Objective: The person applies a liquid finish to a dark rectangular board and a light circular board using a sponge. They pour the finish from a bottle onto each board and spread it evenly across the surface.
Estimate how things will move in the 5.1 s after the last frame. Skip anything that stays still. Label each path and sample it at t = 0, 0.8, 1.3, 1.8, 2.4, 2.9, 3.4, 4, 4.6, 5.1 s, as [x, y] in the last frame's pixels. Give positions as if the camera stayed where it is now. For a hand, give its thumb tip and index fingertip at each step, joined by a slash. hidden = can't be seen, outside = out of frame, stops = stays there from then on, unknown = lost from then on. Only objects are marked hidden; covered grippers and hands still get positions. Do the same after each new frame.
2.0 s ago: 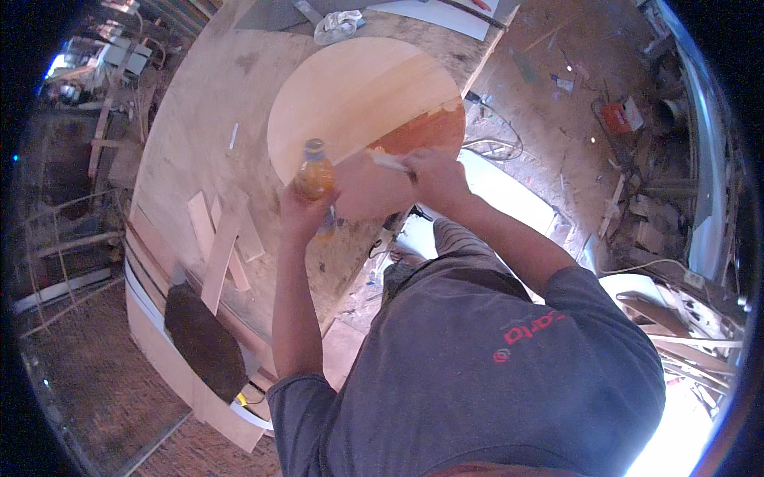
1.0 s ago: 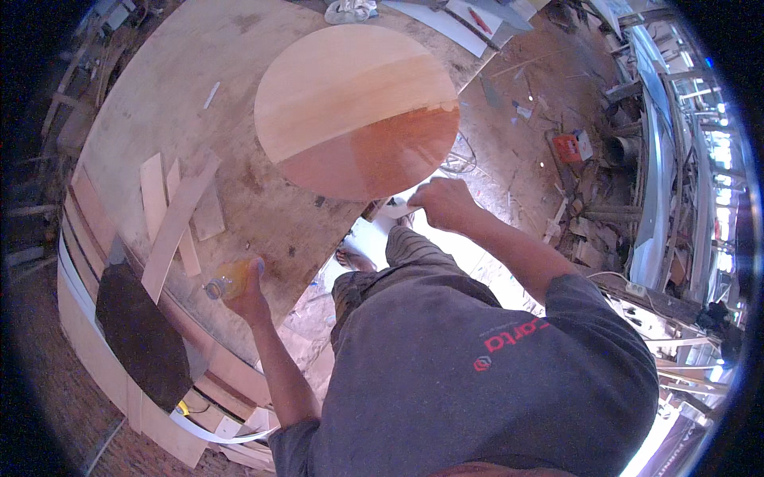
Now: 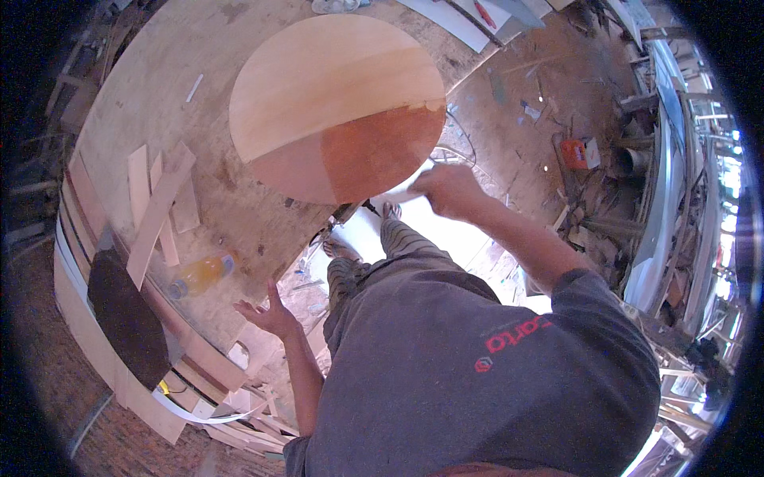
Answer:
flat cream spreader with yellow stain: [400, 194] [418, 160] [419, 102] [442, 118] [327, 138] [330, 159] [307, 146] [279, 170] [255, 176] [283, 104]
left hand: [269, 281]/[235, 301] [305, 287]/[304, 294] [316, 313]/[309, 317] [321, 314]/[314, 318] [320, 307]/[314, 310] [318, 324]/[318, 325] [308, 316]/[306, 317] [317, 319]/[314, 320] [321, 324]/[318, 326] [318, 318]/[316, 318]
right hand: [429, 192]/[416, 190] [446, 158]/[431, 157] [441, 102]/[425, 95] [467, 106]/[453, 109] [351, 140]/[333, 132] [364, 161]/[355, 159] [334, 144]/[320, 137] [284, 185]/[281, 175] [259, 191]/[269, 186] [296, 122]/[300, 117]

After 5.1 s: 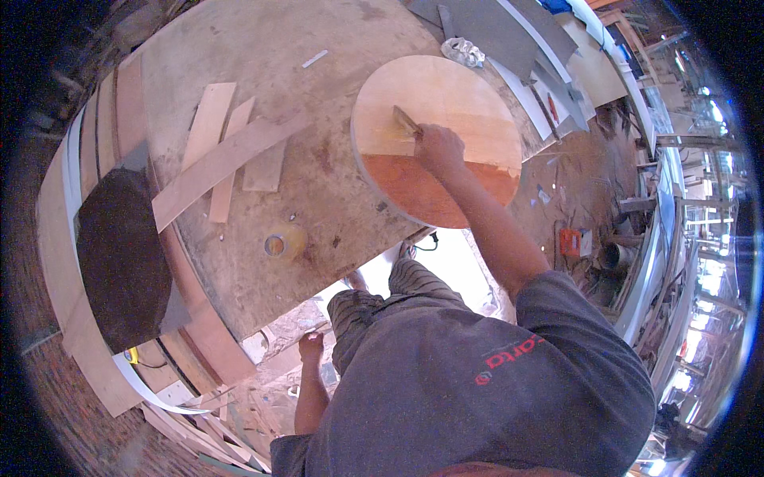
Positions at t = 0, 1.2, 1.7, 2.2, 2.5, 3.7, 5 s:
flat cream spreader with yellow stain: [406, 120] [387, 161] [367, 164] [406, 147] [417, 132] [427, 186] [465, 236]
left hand: [323, 334]/[318, 334] [315, 333]/[311, 333] [312, 337]/[309, 337] [317, 334]/[314, 335] [316, 337]/[312, 341] [334, 340]/[331, 342] [353, 334]/[349, 335]
right hand: [412, 140]/[415, 138] [411, 164]/[405, 160] [393, 174]/[384, 172] [430, 170]/[423, 161] [433, 135]/[426, 130] [455, 197]/[449, 193] [494, 231]/[485, 231]

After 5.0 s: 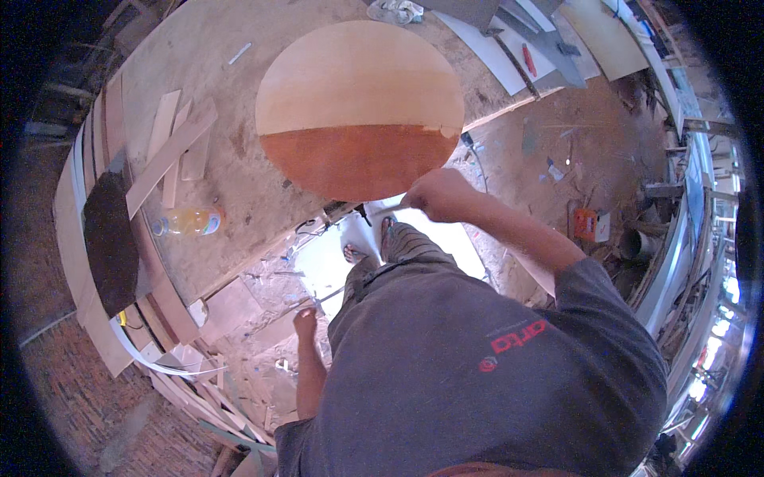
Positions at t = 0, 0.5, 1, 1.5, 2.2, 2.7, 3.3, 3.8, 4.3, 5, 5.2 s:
flat cream spreader with yellow stain: [387, 210] [412, 112] [462, 137] [387, 54] [449, 84] [410, 59] [423, 154] [344, 171] [295, 79] [441, 149] [499, 148]
left hand: [313, 307]/[312, 308] [319, 316]/[318, 316] [351, 311]/[353, 313] [356, 314]/[357, 316] [384, 327]/[383, 328] [338, 309]/[335, 312] [308, 298]/[305, 300] [288, 305]/[284, 308] [287, 331]/[286, 327] [281, 271]/[285, 276] [274, 208]/[280, 208]
right hand: [425, 204]/[415, 204] [441, 105]/[424, 103] [484, 121]/[470, 125] [415, 46]/[401, 46] [469, 65]/[458, 73] [432, 57]/[420, 55] [446, 171]/[437, 164] [362, 178]/[352, 176] [312, 81]/[308, 79] [455, 159]/[453, 150] [501, 154]/[494, 148]

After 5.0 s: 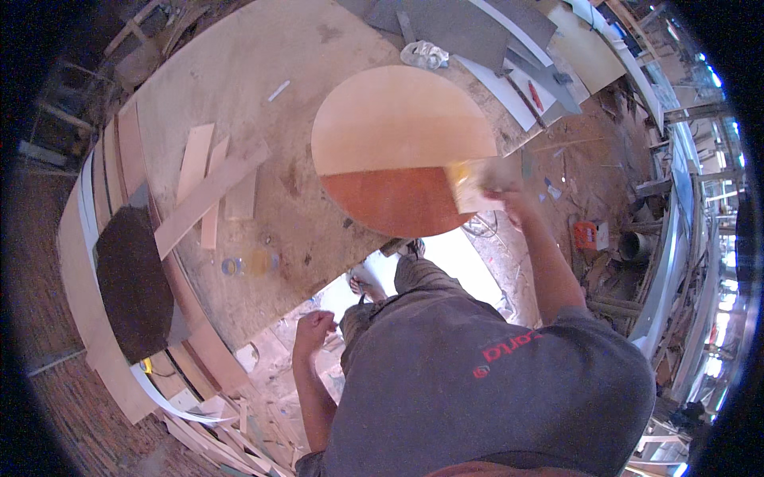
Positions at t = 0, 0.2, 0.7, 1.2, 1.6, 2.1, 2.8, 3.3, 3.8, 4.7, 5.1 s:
flat cream spreader with yellow stain: [474, 186] [514, 179] [488, 179] [489, 168] [448, 99] [366, 39] [359, 19] [529, 196] [511, 366] [543, 376] [521, 366]
two-tone round wooden board: [403, 151] [403, 151] [402, 151] [397, 139] [355, 95] [305, 59] [297, 37] [302, 43] stops
left hand: [331, 314]/[333, 318] [326, 252]/[329, 252] [318, 225]/[335, 228] [334, 205]/[336, 197] [258, 180]/[284, 163] [228, 121]/[247, 128] [390, 218]/[372, 214] [418, 245]/[415, 244] [504, 245]/[500, 240] [588, 232]/[584, 234] [636, 277]/[633, 279]
right hand: [487, 194]/[484, 186] [518, 184]/[509, 179] [498, 185]/[482, 182] [498, 169]/[484, 166] [461, 103]/[447, 103] [372, 42]/[362, 43] [358, 40]/[357, 27] [532, 208]/[526, 200] [512, 366]/[509, 366] [544, 378]/[538, 378] [522, 367]/[519, 365]

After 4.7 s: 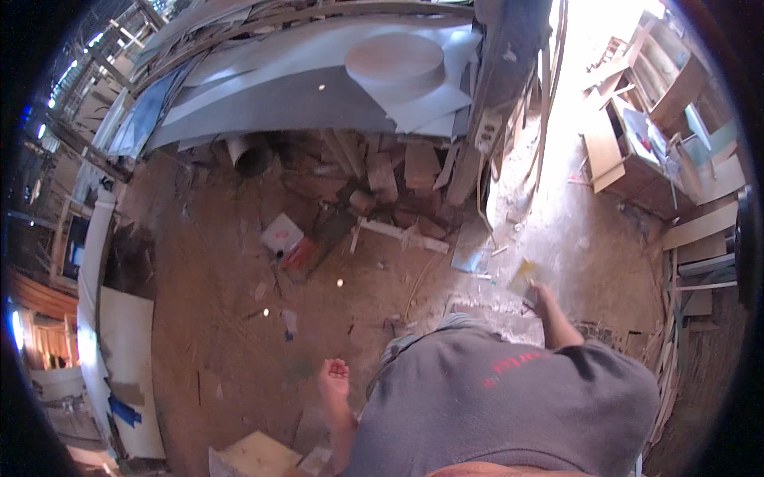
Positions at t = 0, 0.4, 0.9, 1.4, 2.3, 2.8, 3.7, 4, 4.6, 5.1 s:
flat cream spreader with yellow stain: [524, 279] [529, 330] [518, 256] [483, 284] [397, 345] [441, 323] hidden hidden [350, 288] [326, 437]
plain light round wooden board: [394, 63] [394, 63] [394, 63] [390, 65] [387, 61] [356, 63] [239, 324] outside outside outside
left hand: [324, 362]/[329, 360] [292, 202]/[299, 202] [343, 120]/[356, 131] [370, 86]/[389, 107] [376, 72]/[381, 76] [333, 85]/[338, 85] [294, 382]/[283, 372] outside outside outside
right hand: [529, 281]/[528, 282] [529, 329]/[528, 332] [521, 258]/[521, 263] [414, 366]/[415, 375] [398, 336]/[397, 346] [467, 283]/[465, 291] [409, 195]/[414, 198] [349, 254]/[356, 251] [329, 308]/[333, 300] [329, 436]/[319, 435]

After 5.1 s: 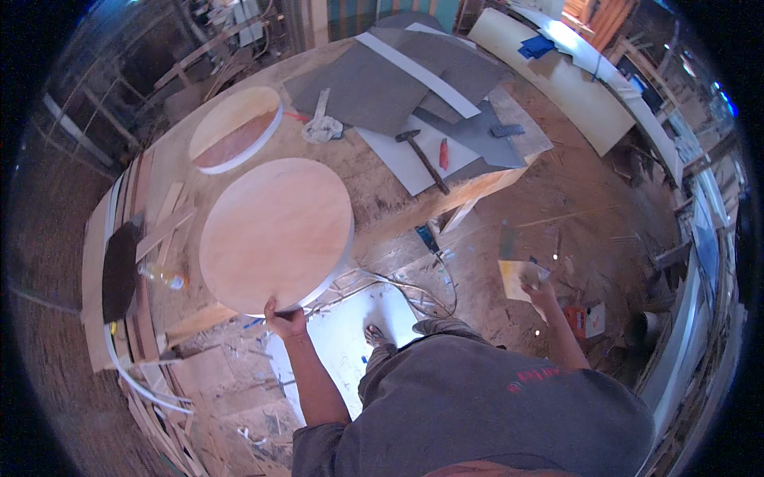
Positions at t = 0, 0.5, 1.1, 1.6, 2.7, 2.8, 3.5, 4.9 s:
flat cream spreader with yellow stain: [523, 280] [478, 187] [389, 134] [437, 80] [590, 162] [588, 163] [476, 110] [479, 177]
dark grey rectangular laminate sheet: [374, 86] [374, 86] [370, 94] [386, 86] [330, 36] [319, 46] [285, 234] [292, 231]
left hand: [272, 299]/[274, 287] [271, 295]/[294, 304] [326, 206]/[326, 214] [367, 130]/[352, 92] outside/[258, 1] [237, 10]/[242, 12] [285, 292]/[288, 280] [180, 273]/[170, 275]
right hand: [524, 285]/[527, 276] [482, 199]/[482, 192] [393, 132]/[392, 140] [443, 77]/[440, 82] [594, 169]/[587, 162] [590, 170]/[583, 162] [484, 117]/[475, 114] [480, 199]/[484, 187]

